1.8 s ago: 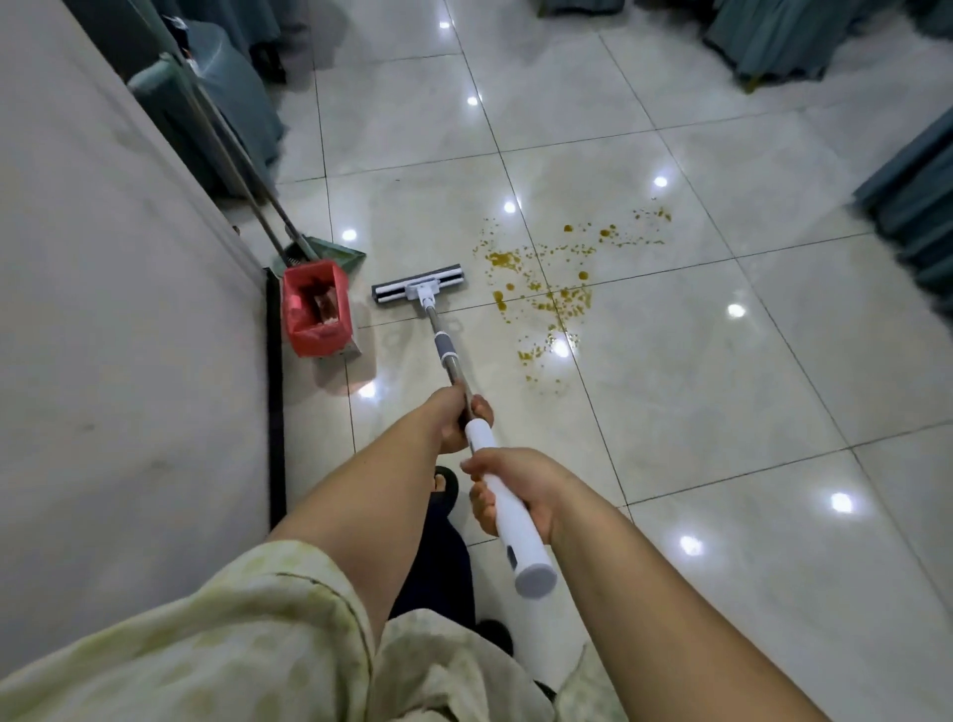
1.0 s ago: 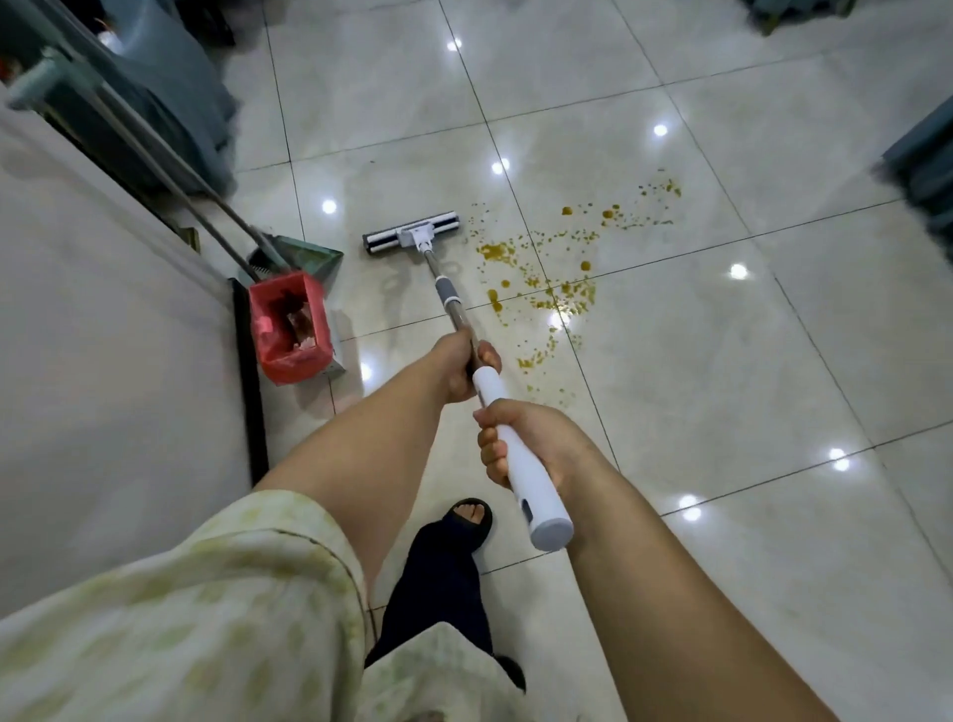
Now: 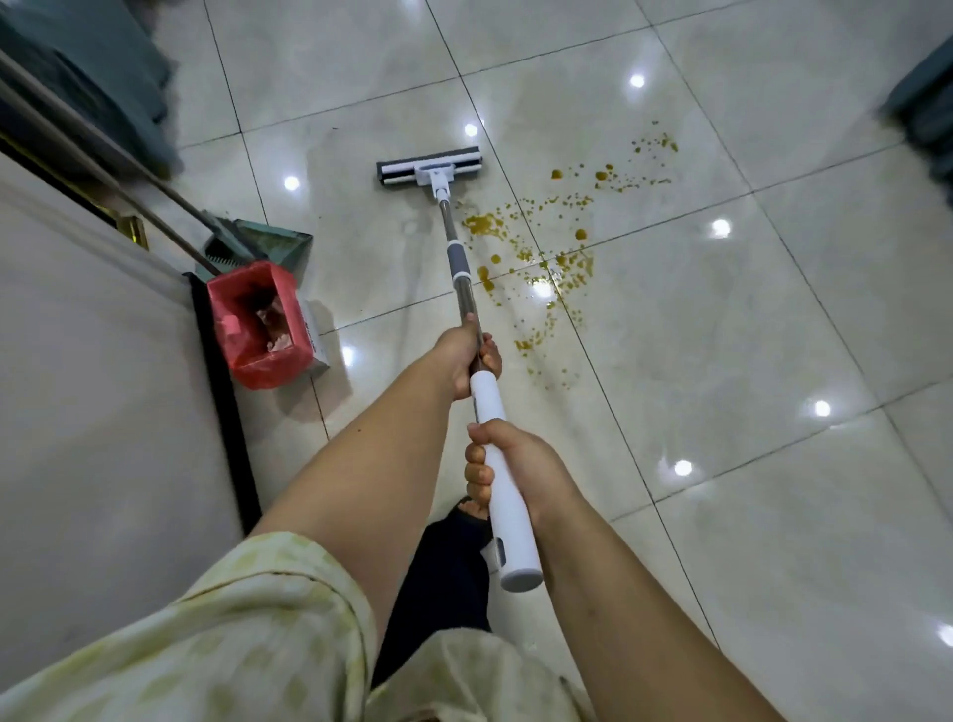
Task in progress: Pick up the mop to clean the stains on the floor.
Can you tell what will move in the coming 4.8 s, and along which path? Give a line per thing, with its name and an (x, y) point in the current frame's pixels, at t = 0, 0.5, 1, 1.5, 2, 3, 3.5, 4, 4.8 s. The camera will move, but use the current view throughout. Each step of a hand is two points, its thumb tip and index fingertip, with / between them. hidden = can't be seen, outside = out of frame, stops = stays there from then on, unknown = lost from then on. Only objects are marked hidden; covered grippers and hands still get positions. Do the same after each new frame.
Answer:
sponge mop with white grip: (459, 265) (544, 545) (544, 307) (550, 110) (585, 226) (738, 405) (758, 94) (763, 101) (807, 548)
left hand: (478, 316)/(488, 341) (543, 513)/(543, 555) (531, 351)/(535, 367) (550, 179)/(554, 190) (589, 288)/(593, 314) (690, 435)/(689, 447) (732, 159)/(728, 177) (732, 170)/(734, 191) (757, 552)/(757, 577)
right hand: (463, 439)/(471, 444) outside (491, 479)/(504, 492) (520, 219)/(526, 222) (561, 382)/(569, 389) (699, 591)/(718, 603) (741, 175)/(753, 179) (736, 197)/(743, 204) outside

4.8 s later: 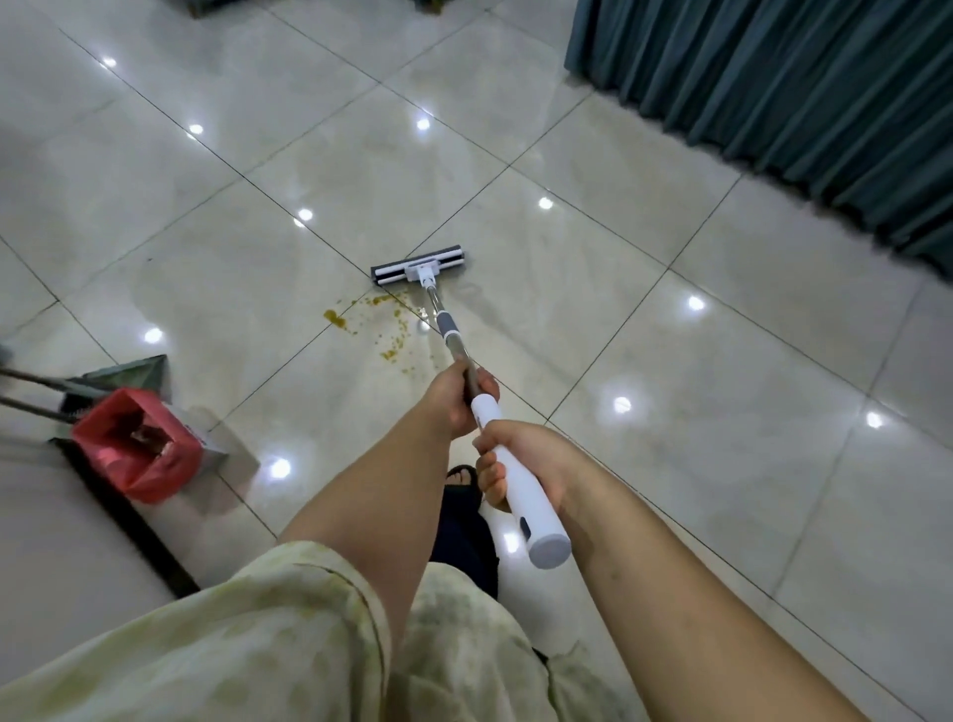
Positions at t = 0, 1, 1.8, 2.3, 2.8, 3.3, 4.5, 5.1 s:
sponge mop with white grip: (448, 327) (457, 244) (609, 543) (444, 418) (374, 382) (506, 587) (457, 421) (454, 434)
left hand: (478, 362)/(478, 374) (479, 283)/(491, 298) (579, 510)/(600, 544) (475, 435)/(482, 446) (409, 407)/(428, 426) (527, 579)/(552, 610) (480, 443)/(490, 465) (475, 450)/(492, 478)
right hand: (477, 451)/(478, 448) (506, 353)/(509, 345) (723, 717)/(723, 713) (537, 558)/(538, 553) (445, 519)/(447, 513) outside (494, 574)/(501, 576) (489, 590)/(498, 594)

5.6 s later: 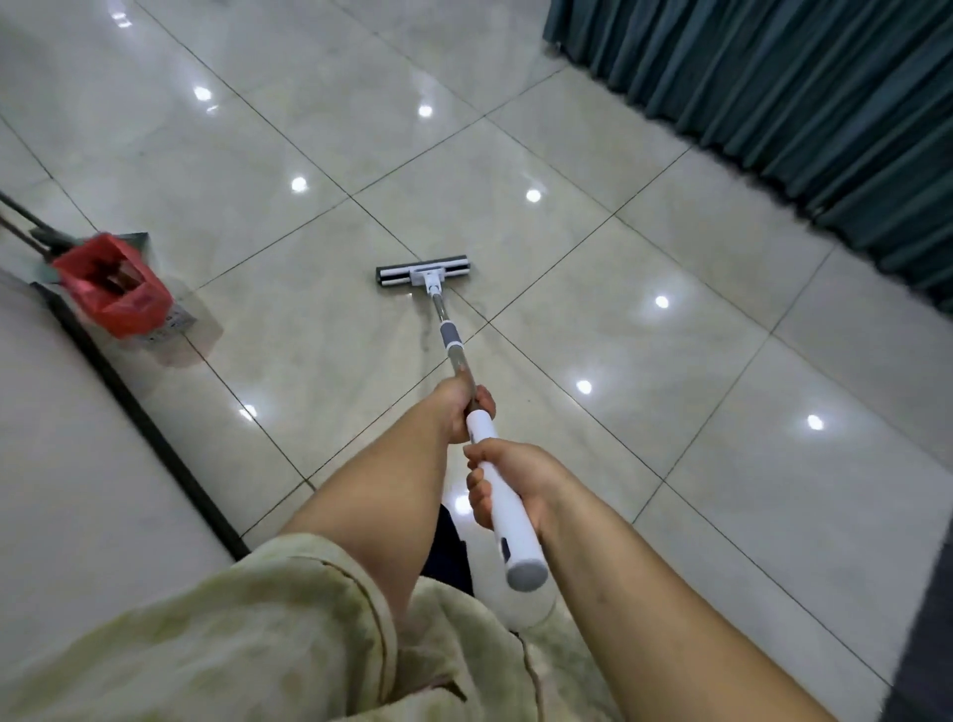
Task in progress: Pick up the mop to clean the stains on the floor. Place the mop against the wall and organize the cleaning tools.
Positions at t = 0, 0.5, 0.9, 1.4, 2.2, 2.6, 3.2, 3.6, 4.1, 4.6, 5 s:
sponge mop with white grip: (451, 338) (513, 301) (451, 127) (424, 26) outside outside outside outside outside outside outside
left hand: (471, 364)/(475, 388) (530, 314)/(538, 314) (451, 11)/(449, 74) outside outside outside unknown
right hand: (463, 464)/(469, 468) (591, 287)/(554, 314) outside outside outside outside unknown

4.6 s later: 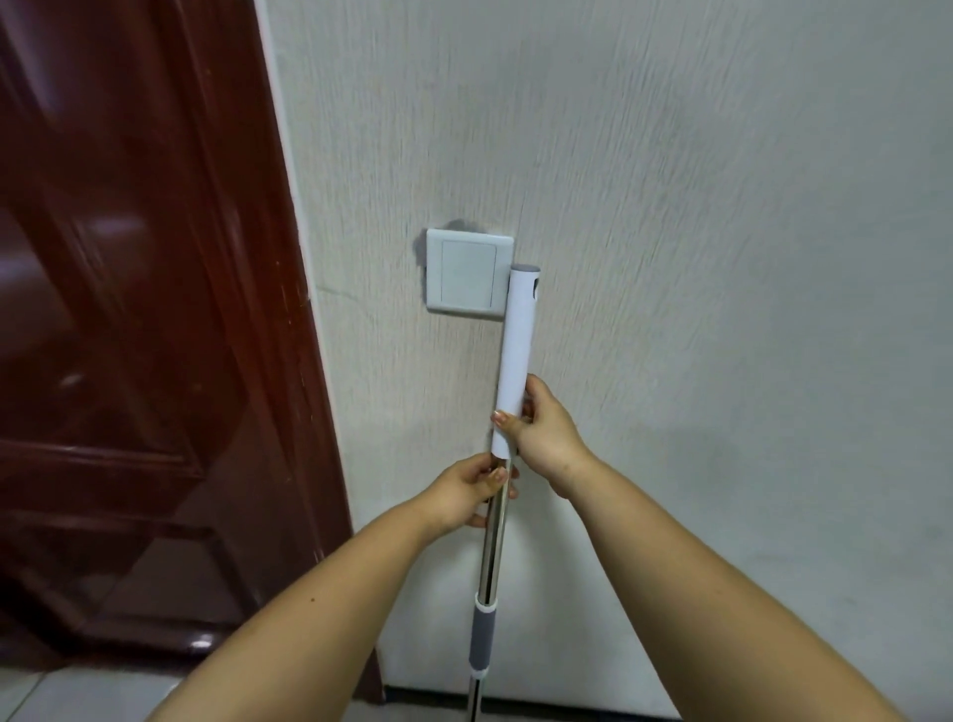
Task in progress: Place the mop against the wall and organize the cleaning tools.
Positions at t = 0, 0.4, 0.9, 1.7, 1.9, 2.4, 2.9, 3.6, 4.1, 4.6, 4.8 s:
sponge mop with white grip: (488, 573) (487, 577) (482, 623) stops
left hand: (506, 466)/(516, 472) (506, 472)/(493, 453) (507, 542)/(504, 525) outside outside outside outside outside outside outside outside
right hand: (496, 411)/(507, 379) (494, 425)/(511, 414) (546, 523)/(545, 505) outside outside outside outside outside outside outside outside

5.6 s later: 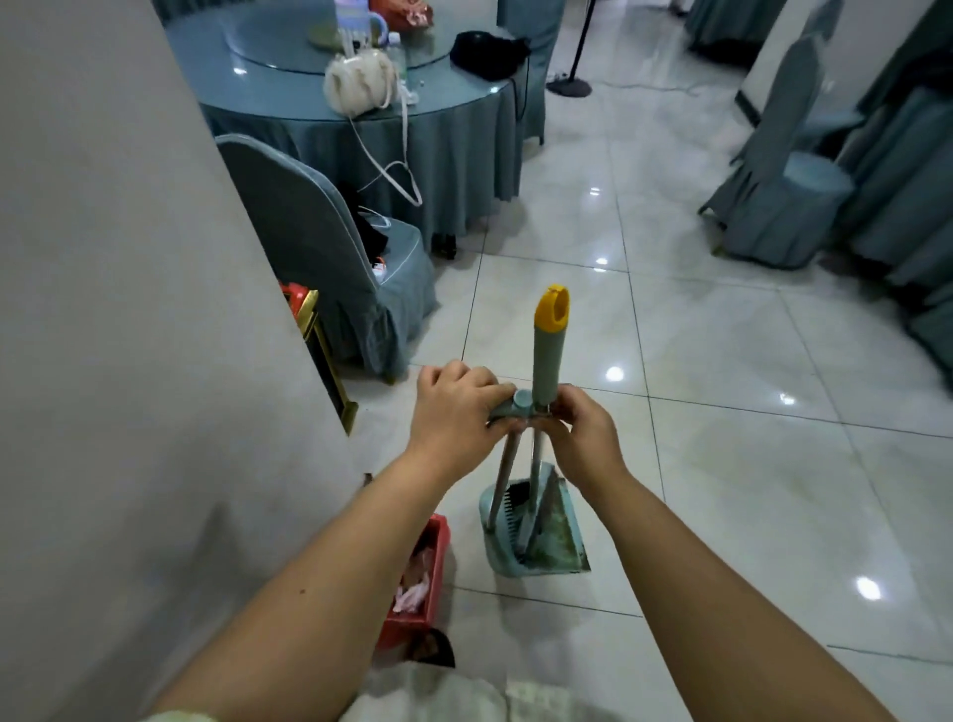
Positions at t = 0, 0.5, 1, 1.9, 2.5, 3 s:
green broom and dustpan set: (524, 462) (518, 637) outside outside outside outside
left hand: (523, 423)/(513, 398) (549, 688)/(535, 643) outside outside outside outside
right hand: (530, 416)/(530, 398) (551, 679)/(562, 676) outside outside outside outside

